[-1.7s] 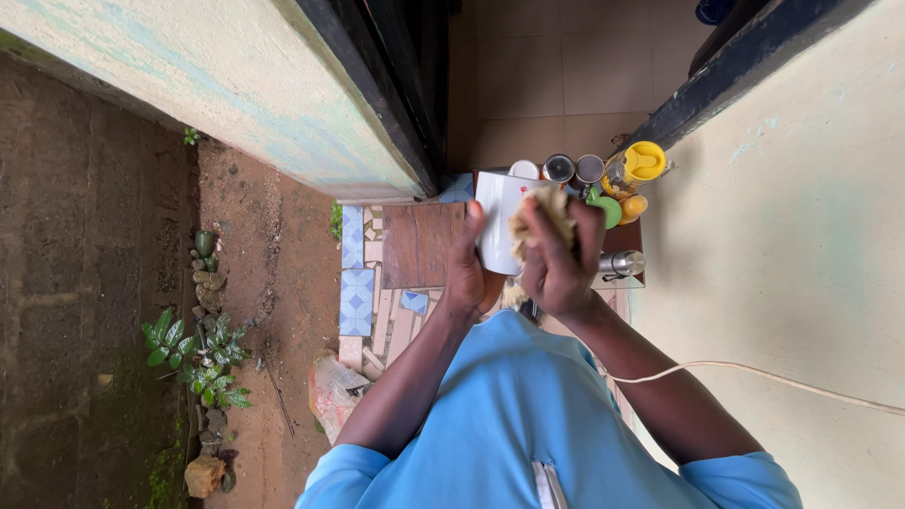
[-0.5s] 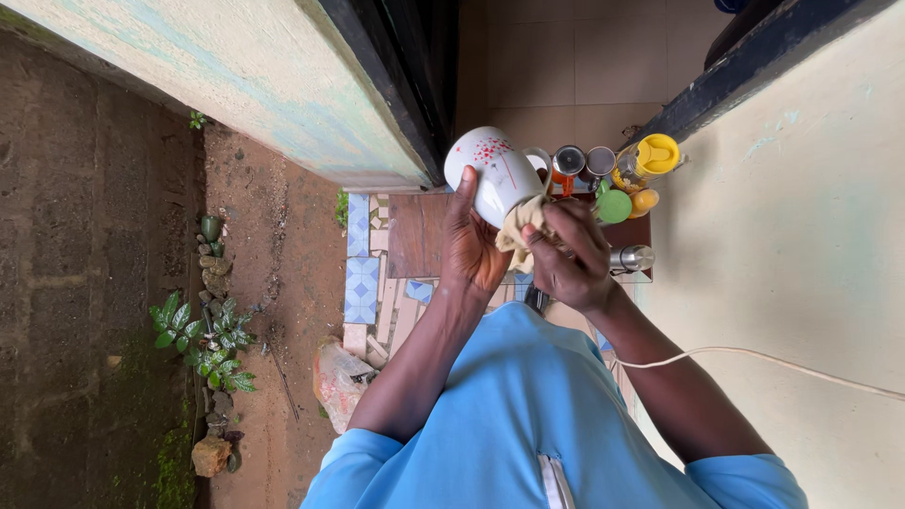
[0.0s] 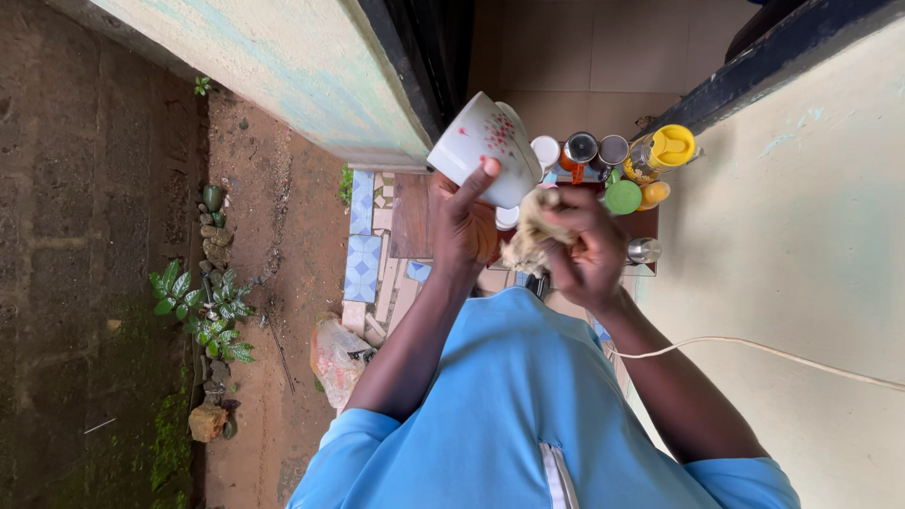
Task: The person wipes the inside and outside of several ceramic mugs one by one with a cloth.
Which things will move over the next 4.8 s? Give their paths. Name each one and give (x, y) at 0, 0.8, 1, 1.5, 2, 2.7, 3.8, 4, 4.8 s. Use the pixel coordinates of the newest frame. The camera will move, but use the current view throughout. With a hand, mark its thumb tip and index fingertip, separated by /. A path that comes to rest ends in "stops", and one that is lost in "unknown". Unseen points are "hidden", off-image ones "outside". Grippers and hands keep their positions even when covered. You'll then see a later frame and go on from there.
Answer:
white mug with red heart pattern: (486, 150) (506, 203) (482, 197) (475, 206) (478, 231) (461, 243) (442, 253) (446, 272) (388, 447)
beige cloth: (534, 229) (545, 198) (524, 263) (508, 239) (493, 210) (503, 276) (477, 301) (471, 328) (439, 459)
left hand: (490, 163)/(492, 141) (516, 245)/(500, 160) (515, 237)/(469, 159) (509, 237)/(488, 174) (489, 270)/(469, 181) (465, 280)/(460, 204) (453, 295)/(435, 219) (462, 312)/(429, 235) (418, 497)/(319, 505)
right hand: (542, 229)/(548, 214) (548, 195)/(536, 165) (532, 221)/(524, 187) (513, 216)/(525, 195) (533, 226)/(515, 199) (511, 292)/(489, 262) (478, 302)/(451, 277) (494, 287)/(465, 283) (444, 442)/(409, 462)

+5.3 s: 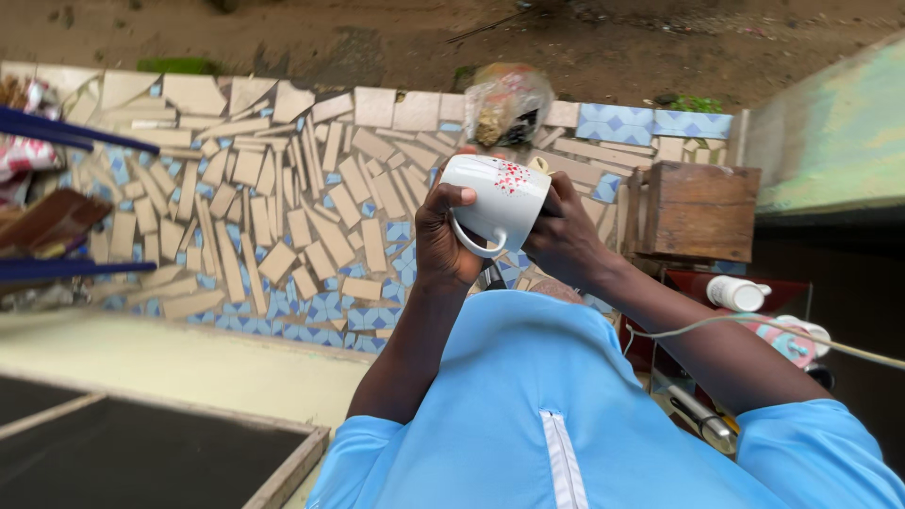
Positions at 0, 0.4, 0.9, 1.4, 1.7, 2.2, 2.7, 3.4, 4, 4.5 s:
white mug with red heart pattern: (495, 199) (376, 190) (343, 107) (251, 113) (177, 152) (83, 216) (5, 188) outside outside outside
beige cloth: (540, 168) (427, 290) (402, 78) (349, 177) (276, 199) (200, 204) (131, 209) (38, 218) outside outside
left hand: (467, 196)/(471, 152) (352, 214)/(337, 147) (314, 116)/(298, 86) (250, 146)/(205, 115) (176, 187)/(130, 152) (76, 239)/(46, 221) (18, 217)/outside outside outside outside
right hand: (515, 238)/(505, 229) (435, 261)/(396, 230) (416, 142)/(382, 136) (336, 152)/(297, 140) (281, 180)/(230, 171) (225, 223)/(165, 235) (126, 197)/(79, 190) (70, 132)/(30, 150) outside outside

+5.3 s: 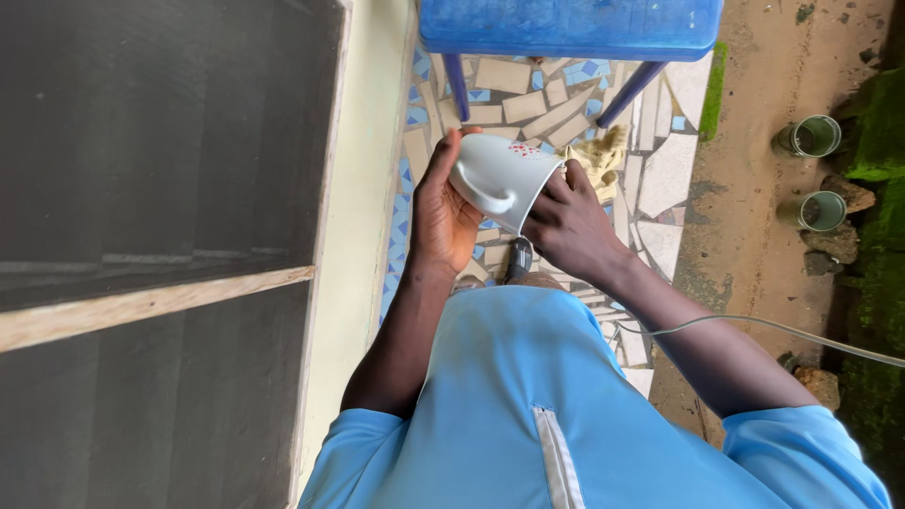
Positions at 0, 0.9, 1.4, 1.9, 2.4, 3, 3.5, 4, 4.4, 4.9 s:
white mug with red heart pattern: (505, 180) outside outside outside outside outside outside outside outside outside
beige cloth: (597, 160) (513, 110) (460, 79) outside outside outside outside outside outside outside
left hand: (454, 147)/(475, 131) outside outside outside outside outside outside outside outside outside
right hand: (535, 229)/(526, 215) (538, 99)/(513, 61) (498, 22)/outside outside outside outside outside outside outside outside

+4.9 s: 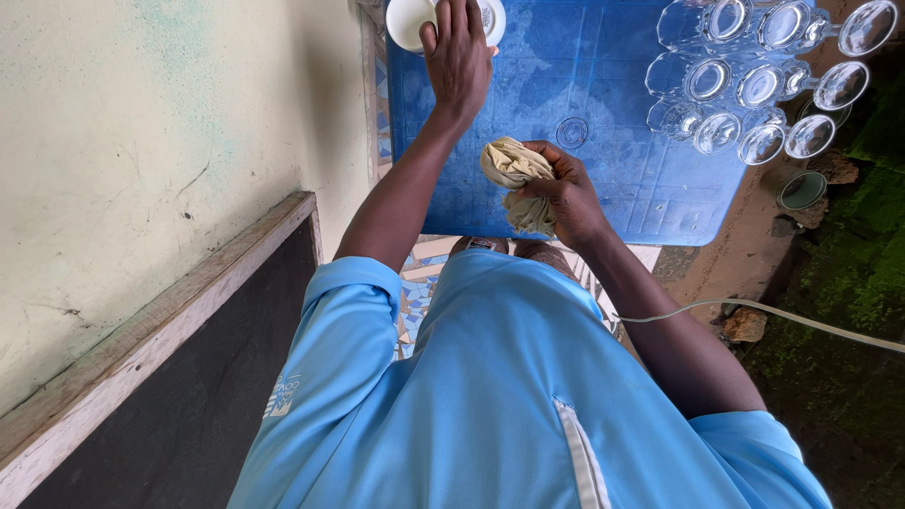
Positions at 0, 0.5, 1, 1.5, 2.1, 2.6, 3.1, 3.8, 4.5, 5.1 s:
beige cloth: (520, 180) (523, 179) (525, 180) (528, 186) (613, 285) (683, 424) (668, 485) outside outside outside
left hand: (492, 47)/outside (491, 47)/outside (503, 117)/(490, 96) (490, 159)/(487, 146) (579, 245)/(583, 239) (665, 421)/(707, 384) (676, 479)/(691, 469) outside outside outside
right hand: (518, 188)/(509, 148) (522, 189)/(512, 148) (525, 190)/(515, 149) (531, 197)/(523, 155) (614, 292)/(623, 253) (688, 433)/(711, 409) (682, 497)/(685, 474) outside outside outside

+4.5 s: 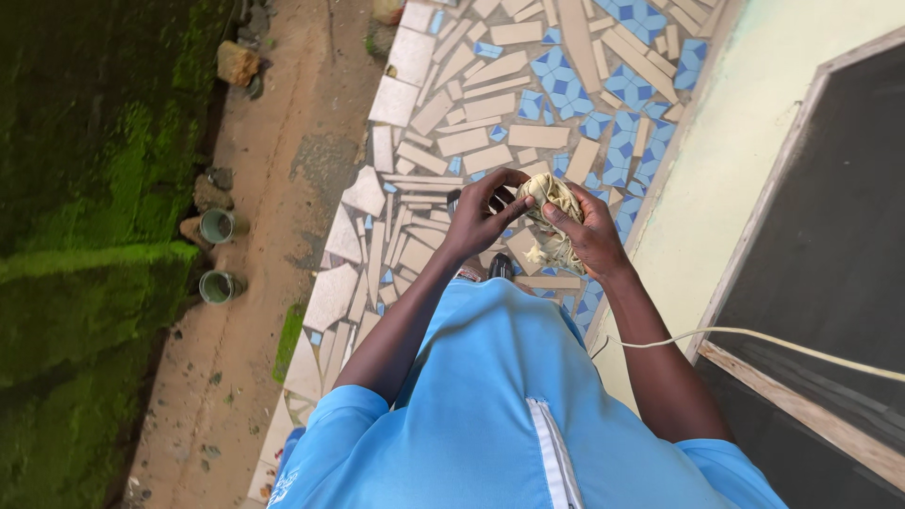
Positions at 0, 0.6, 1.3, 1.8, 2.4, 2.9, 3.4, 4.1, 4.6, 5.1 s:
beige cloth: (553, 215) outside outside outside outside outside outside outside outside outside
left hand: (532, 201)/(527, 182) outside/(541, 42) outside outside outside outside outside outside outside outside
right hand: (546, 206)/(541, 190) (536, 19)/outside outside outside outside outside outside outside outside outside

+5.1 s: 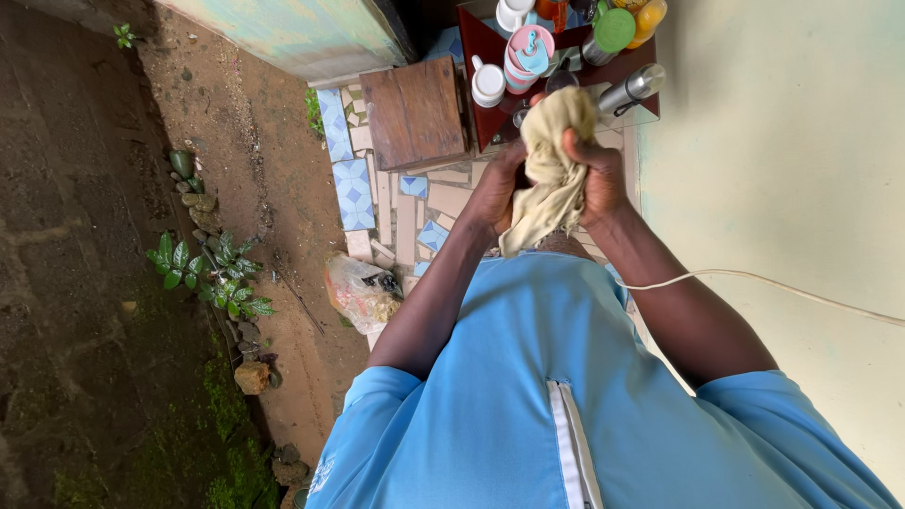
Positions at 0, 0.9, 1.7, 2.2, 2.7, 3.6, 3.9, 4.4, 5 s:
beige cloth: (553, 163) (640, 46) outside outside outside outside outside outside outside
white mug with blue interior: (515, 11) (515, 11) (515, 11) (521, 5) (519, 20) outside outside outside outside
left hand: (533, 146)/(552, 138) (605, 60)/(618, 56) (551, 24)/outside (539, 15)/outside (538, 41)/outside outside outside outside outside
right hand: (567, 135)/(541, 103) (650, 4)/outside outside outside outside outside outside outside outside

